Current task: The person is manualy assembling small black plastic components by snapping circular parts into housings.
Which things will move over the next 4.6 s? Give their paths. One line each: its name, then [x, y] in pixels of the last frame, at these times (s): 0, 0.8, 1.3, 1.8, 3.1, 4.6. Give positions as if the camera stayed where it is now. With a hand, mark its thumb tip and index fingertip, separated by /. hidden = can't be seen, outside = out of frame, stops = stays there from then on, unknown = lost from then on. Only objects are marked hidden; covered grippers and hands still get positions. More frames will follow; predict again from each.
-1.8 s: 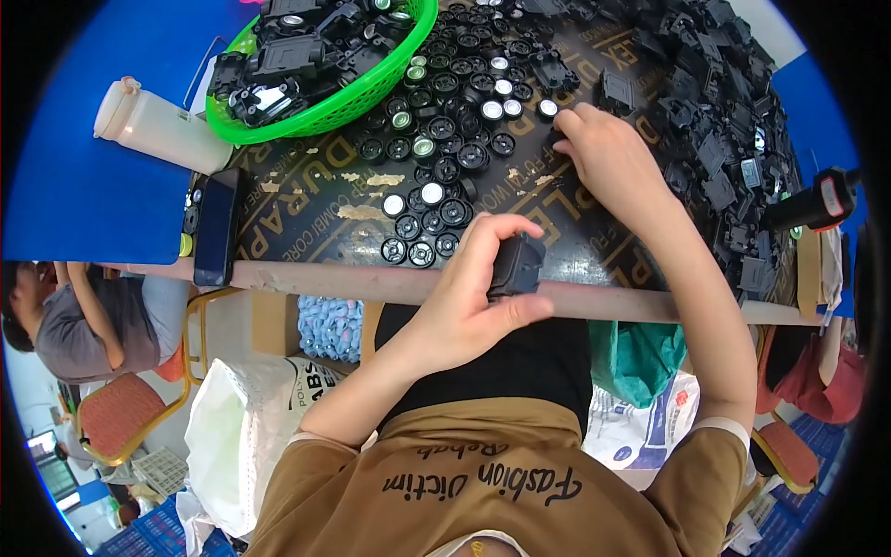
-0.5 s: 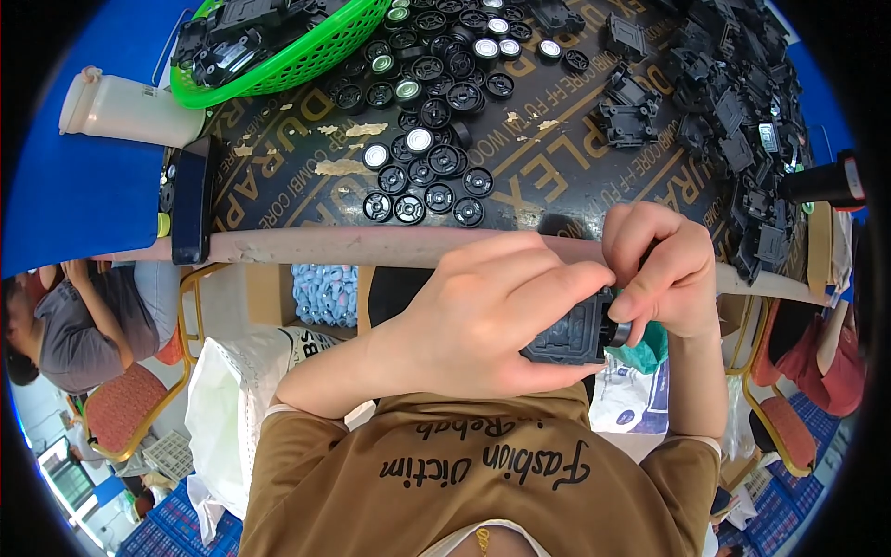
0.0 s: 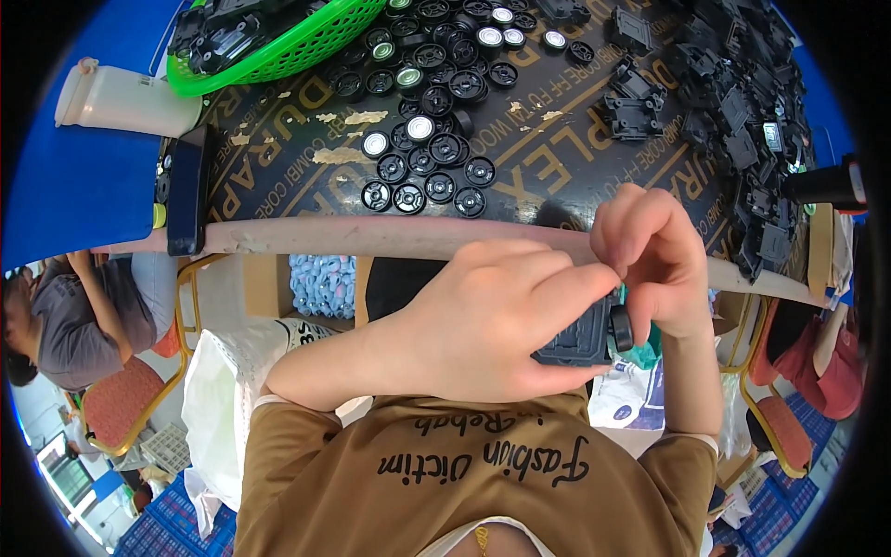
black plastic housing: [575, 331] [529, 165] [556, 185] [565, 216] hidden hidden
black plastic housing: [635, 117] [635, 117] [635, 117] [635, 117] [657, 114] [554, 224]
black wheel with silver hub: [621, 327] [531, 114] [545, 126] [549, 145] hidden hidden
black wheel with silver hub: hidden [644, 223] [568, 263] [571, 285] hidden hidden
black wheel with silver hub: [554, 42] [554, 42] [554, 42] [554, 42] [554, 42] [616, 238]
black wheel with silver hub: [579, 53] [579, 53] [579, 53] [579, 53] [579, 53] [647, 218]
left hand: [583, 354]/[605, 287] [483, 103]/[561, 108] [492, 113]/[565, 112] [501, 142]/[562, 121] unknown
right hand: [628, 343]/[619, 256] [618, 240]/[667, 190] [560, 263]/[575, 261] [564, 257]/[591, 217] [662, 151]/[670, 122] [617, 255]/[618, 219]

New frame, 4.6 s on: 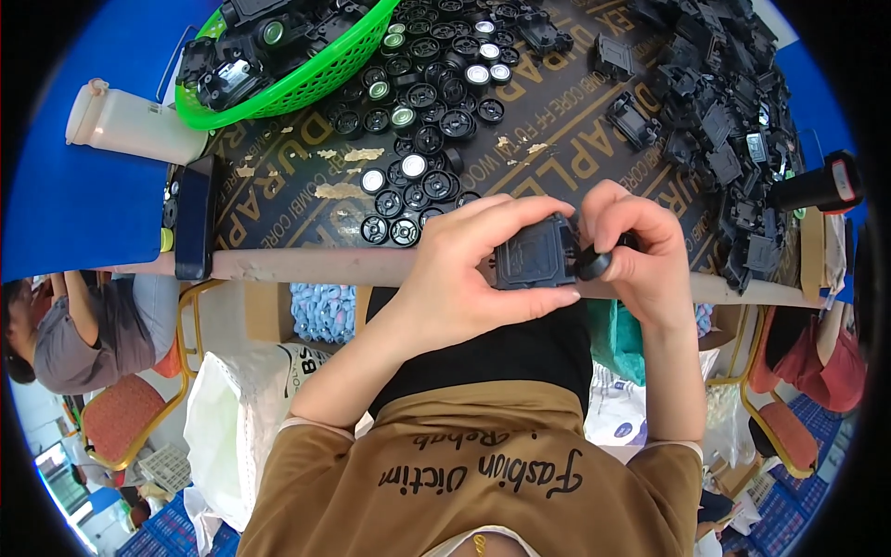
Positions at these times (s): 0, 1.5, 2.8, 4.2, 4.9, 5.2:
black plastic housing: [535, 255] [520, 188] [193, 23] hidden hidden hidden
black plastic housing: [633, 121] [633, 121] [634, 126] [435, 246] [510, 285] [514, 314]
black wheel with silver hub: [593, 265] [507, 138] outside hidden hidden hidden
black wheel with silver hub: [626, 242] [542, 269] hidden hidden hidden hidden
black wheel with silver hub: hidden hidden hidden [519, 86] [585, 282] [574, 308]
black wheel with silver hub: hidden hidden hidden hidden [618, 259] [591, 257]
left hand: [557, 297]/[557, 211] [460, 130]/[526, 133] outside [455, 269]/[472, 201] [555, 330]/[539, 229] [559, 349]/[562, 263]
right hand: [597, 279]/[597, 245] [542, 273]/[557, 259] [644, 147]/[647, 102] [514, 92]/[504, 71] [593, 299]/[581, 255] [579, 305]/[570, 235]

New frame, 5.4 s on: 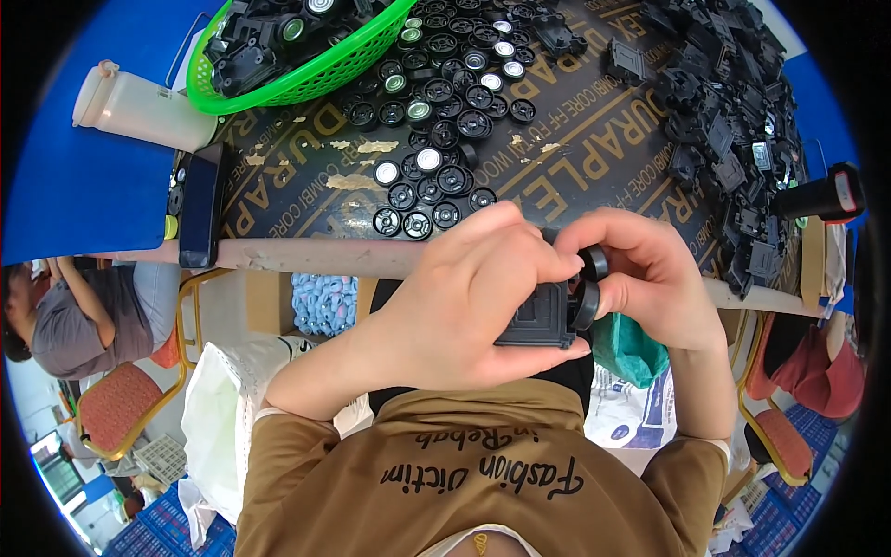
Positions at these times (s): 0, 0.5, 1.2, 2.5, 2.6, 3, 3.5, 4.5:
black plastic housing: [537, 313] [536, 221] [527, 214] hidden hidden hidden hidden hidden
black plastic housing: [625, 58] [625, 58] [625, 58] [620, 68] [606, 65] [501, 209] [505, 229] [523, 220]
black wheel with silver hub: [585, 305] [546, 198] [540, 151] hidden hidden hidden hidden hidden
black wheel with silver hub: [593, 262] [623, 195] [545, 281] hidden hidden hidden hidden hidden
left hand: [565, 346]/[576, 263] [558, 240]/[552, 137] [485, 134]/[556, 136] outside outside [521, 249]/[520, 177] [537, 272]/[538, 192] [551, 262]/[546, 179]
right hand: [579, 314]/[562, 259] [607, 232]/[604, 166] [548, 279]/[559, 263] [619, 82]/[619, 52] [614, 94]/[619, 59] [550, 226]/[547, 192] [506, 125]/[500, 92] [625, 100]/[599, 104]

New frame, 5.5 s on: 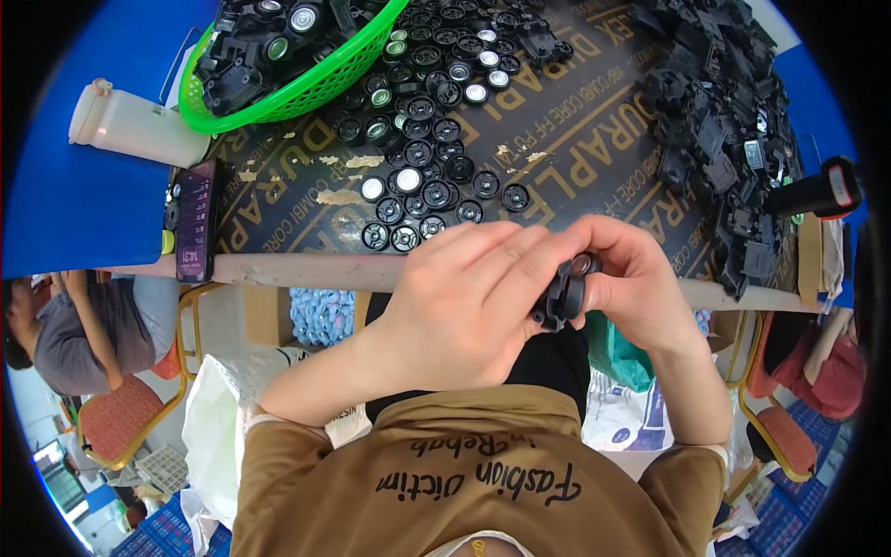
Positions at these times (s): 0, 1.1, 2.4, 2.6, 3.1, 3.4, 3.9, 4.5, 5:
black plastic housing: [553, 299] [509, 208] [515, 235] [162, 48] hidden hidden hidden hidden hidden
black plastic housing: [543, 40] [543, 40] [543, 40] [543, 40] [546, 48] [517, 207] [501, 241] [489, 237] [491, 233]
black wheel with silver hub: [571, 297] [510, 159] [507, 200] [153, 33] hidden hidden hidden hidden hidden
left hand: [535, 302]/[567, 237] [471, 148]/[533, 149] [494, 206]/[496, 138] [175, 27]/[158, 15] [187, 23]/[190, 2] [498, 217]/[496, 148] [533, 278]/[537, 196] [513, 254]/[527, 195] [527, 269]/[516, 194]
right hand: [564, 290]/[566, 268] [572, 284]/[604, 236] [523, 275]/[552, 215] [577, 219]/[583, 173] [554, 67]/[551, 29] [514, 262]/[530, 148] [560, 59]/[554, 45] [565, 119]/[571, 103] [572, 131]/[578, 109]

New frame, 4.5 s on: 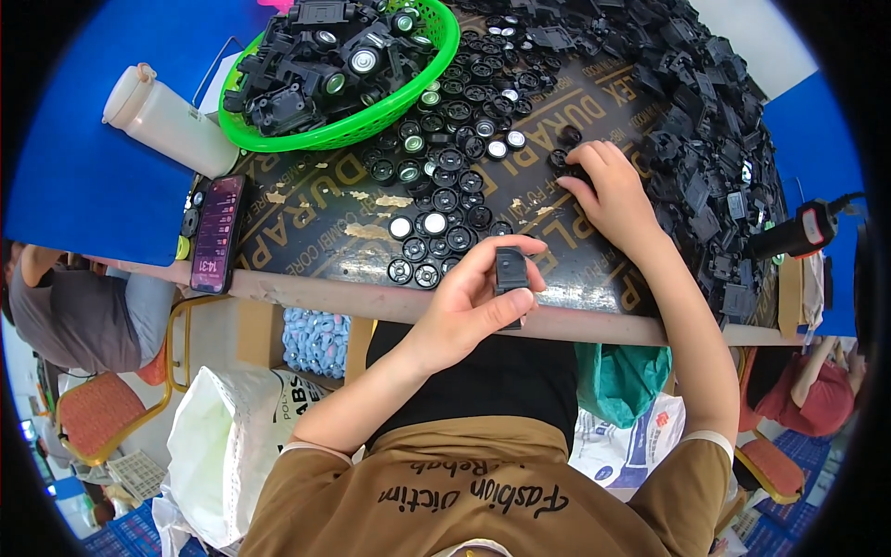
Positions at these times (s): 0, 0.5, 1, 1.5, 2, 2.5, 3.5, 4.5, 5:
black plastic housing: [511, 278] [513, 274] [529, 288] [527, 307] [535, 335] [542, 343] [525, 248] [536, 278] [408, 162]
black wheel with silver hub: [557, 160] [557, 160] [555, 162] [584, 302] [568, 337] [567, 339] [524, 207] [532, 227] hidden
black wheel with silver hub: [575, 173] [577, 179] hidden hidden hidden hidden [558, 316] [548, 329] hidden
left hand: [527, 294]/[536, 244] [536, 307]/[528, 243] [553, 328]/[548, 245] [551, 345]/[553, 265] [558, 371]/[568, 298] [555, 370]/[576, 289] [489, 188]/[534, 195] [506, 227]/[536, 206] [429, 167]/[420, 131]
right hand: [570, 176]/[577, 162] [576, 188]/[582, 168] [554, 165]/[567, 151] [584, 296]/[582, 269] [558, 347]/[544, 292] [577, 327]/[547, 313] [551, 324]/[562, 308] [545, 307]/[555, 276] [575, 203]/[578, 172]

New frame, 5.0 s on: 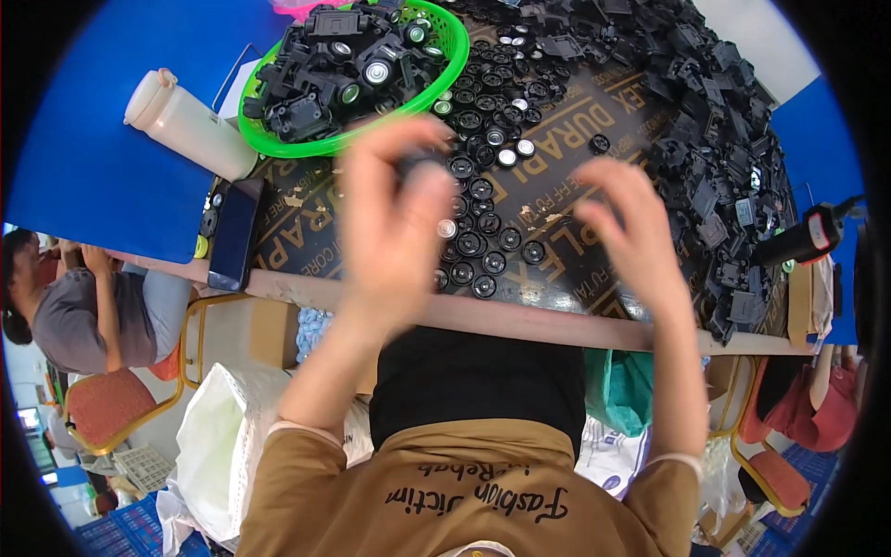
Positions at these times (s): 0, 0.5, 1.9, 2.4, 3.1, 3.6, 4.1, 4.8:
black plastic housing: hidden [593, 86] [524, 274] [511, 266] [500, 304] [530, 337] [551, 359] [526, 259]
black plastic housing: hidden hidden [548, 107] [596, 239] [620, 240] stops
black wheel with silver hub: hidden hidden hidden hidden [534, 258] [568, 335] [559, 351] [536, 223]
left hand: [441, 174]/[432, 139] [305, 36]/[289, 6] [507, 259]/[542, 230] [505, 261]/[528, 222] [536, 342]/[531, 273] [552, 373]/[563, 299] [553, 380]/[575, 321] [501, 198]/[552, 216]
right hand: [584, 210]/[587, 180] [600, 103]/[592, 92] [561, 124]/[554, 97] [611, 211]/[594, 216] [533, 267]/[547, 248] [577, 334]/[575, 305] [559, 339]/[561, 319] [587, 293]/[586, 273]

